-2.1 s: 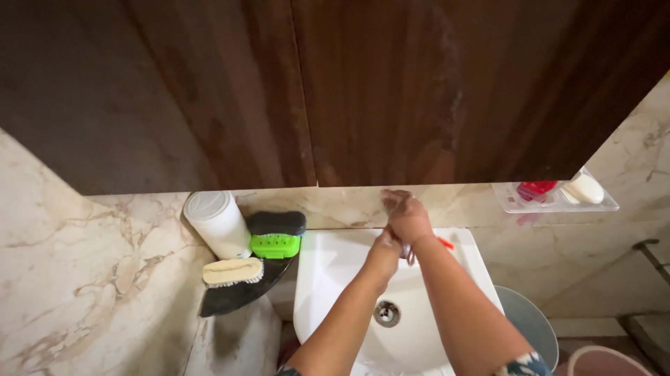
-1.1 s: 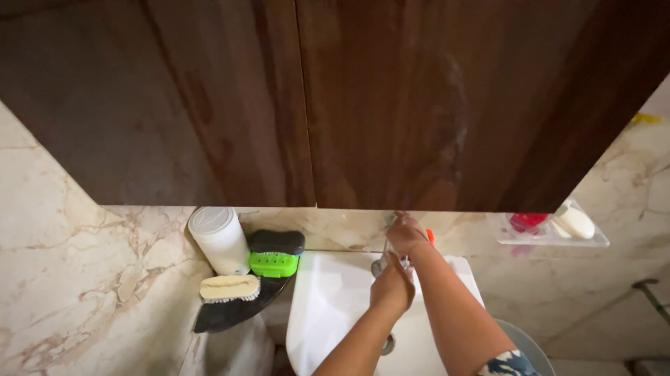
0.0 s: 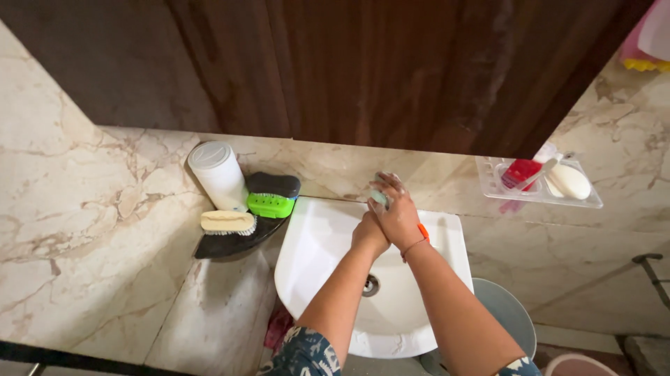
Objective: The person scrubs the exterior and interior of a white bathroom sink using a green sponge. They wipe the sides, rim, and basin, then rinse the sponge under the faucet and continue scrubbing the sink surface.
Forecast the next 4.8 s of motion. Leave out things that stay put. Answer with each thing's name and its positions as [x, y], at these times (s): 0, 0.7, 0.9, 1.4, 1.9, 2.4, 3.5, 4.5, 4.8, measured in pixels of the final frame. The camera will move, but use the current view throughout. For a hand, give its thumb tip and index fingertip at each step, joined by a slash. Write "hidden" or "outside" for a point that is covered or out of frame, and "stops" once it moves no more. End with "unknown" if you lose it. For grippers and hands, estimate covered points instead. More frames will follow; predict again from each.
green scrub sponge: [379, 196] [377, 198] [372, 188] [377, 190] [382, 193] [402, 262] [392, 285] [393, 246] [357, 232]
left hand: [395, 222]/[383, 214] [393, 228]/[385, 215] [392, 224]/[381, 216] [386, 215]/[372, 210] [391, 220]/[378, 205] [344, 289]/[340, 292] [324, 292]/[323, 294] [313, 287]/[315, 281] [313, 287]/[314, 282]
right hand: [372, 200]/[371, 184] [365, 198]/[369, 181] [365, 190]/[365, 174] [372, 188]/[372, 177] [379, 194]/[385, 176] [406, 260]/[420, 244] [401, 283]/[402, 273] [371, 245]/[378, 228] [338, 243]/[346, 222]

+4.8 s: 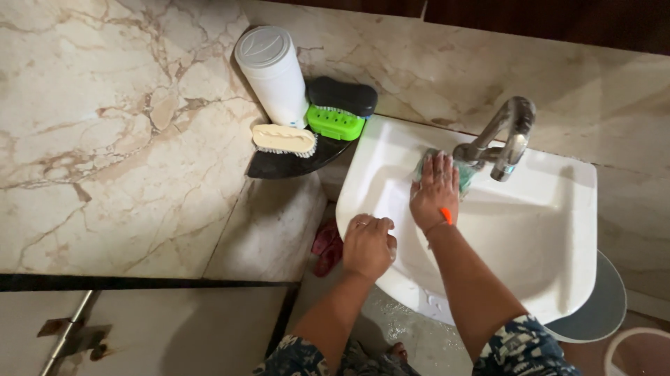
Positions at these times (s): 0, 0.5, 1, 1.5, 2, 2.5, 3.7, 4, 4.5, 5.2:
green scrub sponge: [444, 171] [430, 143] [384, 157] [389, 140] [385, 142] [364, 183] [366, 161] [359, 187] [392, 265] [399, 283]
left hand: [386, 236]/[389, 229] [389, 234]/[391, 228] [389, 234]/[391, 229] [389, 229]/[391, 227] [384, 227]/[387, 232] [390, 241]/[388, 248] [389, 263]/[389, 266] [366, 261]/[373, 261] [346, 243]/[369, 219] [360, 238]/[372, 226]
right hand: [416, 182]/[430, 156] [399, 150]/[412, 124] [370, 175]/[361, 151] [375, 157]/[370, 131] [362, 156]/[366, 129] [350, 206]/[343, 176] [347, 180]/[349, 152] [344, 202]/[346, 176] [393, 273]/[397, 247] [376, 294]/[391, 263]

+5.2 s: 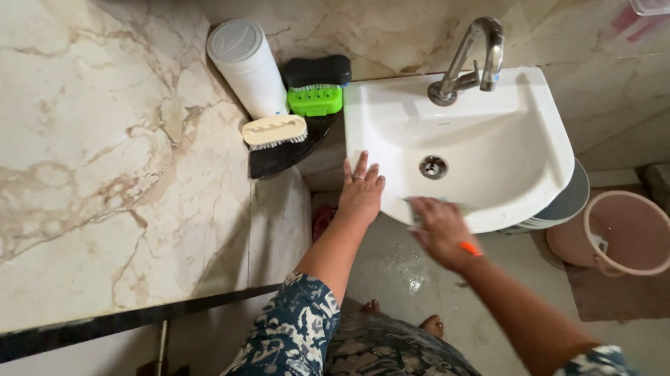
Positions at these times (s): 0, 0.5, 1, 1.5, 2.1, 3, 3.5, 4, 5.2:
green scrub sponge: [429, 210] [423, 204] [494, 200] [466, 207] [422, 196] [438, 171] [466, 170] stops
left hand: [377, 190]/[381, 177] [378, 189]/[378, 177] [377, 187]/[379, 177] [377, 186]/[379, 176] [375, 190]/[380, 180] [380, 182]/[380, 181] [372, 183]/[377, 177] [372, 189]/[379, 176] [346, 161]/[342, 137]
right hand: [411, 229]/[413, 200] [385, 221]/[395, 194] [472, 209]/[472, 198] [426, 214]/[431, 197] [416, 209]/[409, 199] [420, 191]/[413, 188] [447, 158]/[435, 161] [434, 162]/[430, 163] [353, 118]/[351, 111]

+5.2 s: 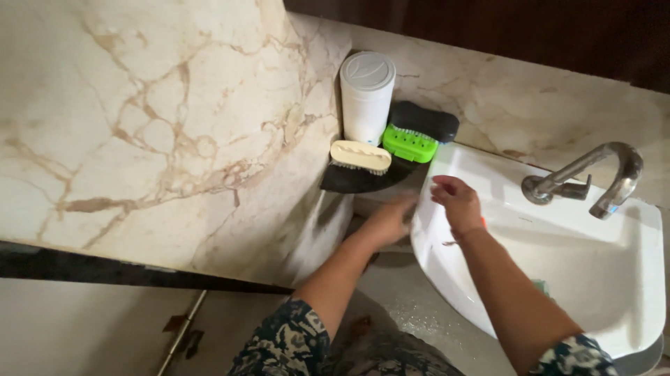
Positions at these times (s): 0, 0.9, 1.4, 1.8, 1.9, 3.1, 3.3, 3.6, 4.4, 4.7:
green scrub sponge: [539, 289] [539, 289] [539, 289] [539, 289] [509, 291] [556, 263] [491, 233] [527, 253] [490, 267] [502, 258]
left hand: [408, 222]/[415, 199] [384, 170]/[394, 170] [387, 171]/[397, 172] [458, 231]/[452, 209] [454, 247]/[451, 224] [453, 250]/[453, 240] stops
right hand: [435, 189]/[435, 181] [419, 174]/[418, 164] [433, 184]/[433, 173] [516, 261]/[512, 257] [512, 294]/[512, 290] [497, 262]/[500, 250] [465, 254]/[458, 231] [501, 265]/[490, 251] [478, 284]/[470, 280] [478, 280]/[461, 266]

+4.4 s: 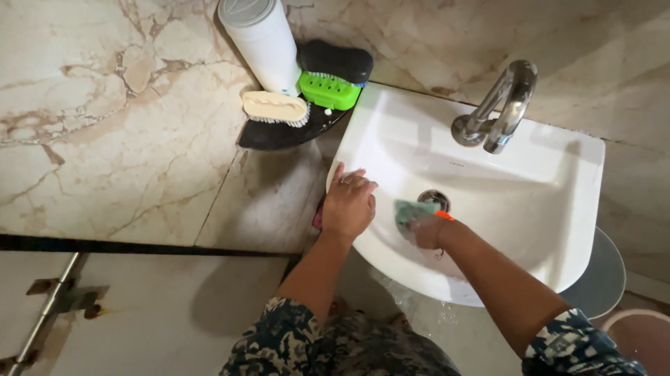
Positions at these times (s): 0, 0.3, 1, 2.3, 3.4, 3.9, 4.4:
green scrub sponge: [415, 216] [427, 206] [434, 224] [419, 242] [529, 218] [490, 220] [630, 226]
right hand: [425, 236]/[421, 233] [425, 231]/[412, 219] [438, 235]/[440, 237] [413, 251]/[405, 232] [494, 235]/[494, 214] [459, 237]/[455, 213] [535, 228]/[552, 194]

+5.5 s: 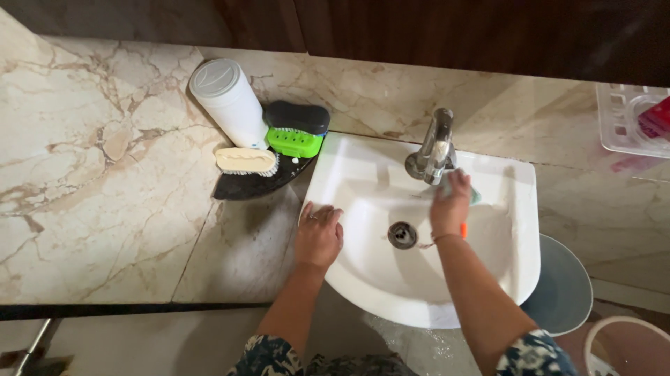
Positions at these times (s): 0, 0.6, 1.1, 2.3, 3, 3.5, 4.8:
green scrub sponge: [457, 188] [455, 174] [441, 179] [388, 166] [388, 168] [387, 162] [335, 170]
right hand: [440, 189]/[451, 172] [440, 193]/[451, 172] [409, 195]/[433, 172] [371, 172]/[386, 145] [376, 179]/[384, 151] [366, 165]/[385, 138] [324, 190]/[320, 166]

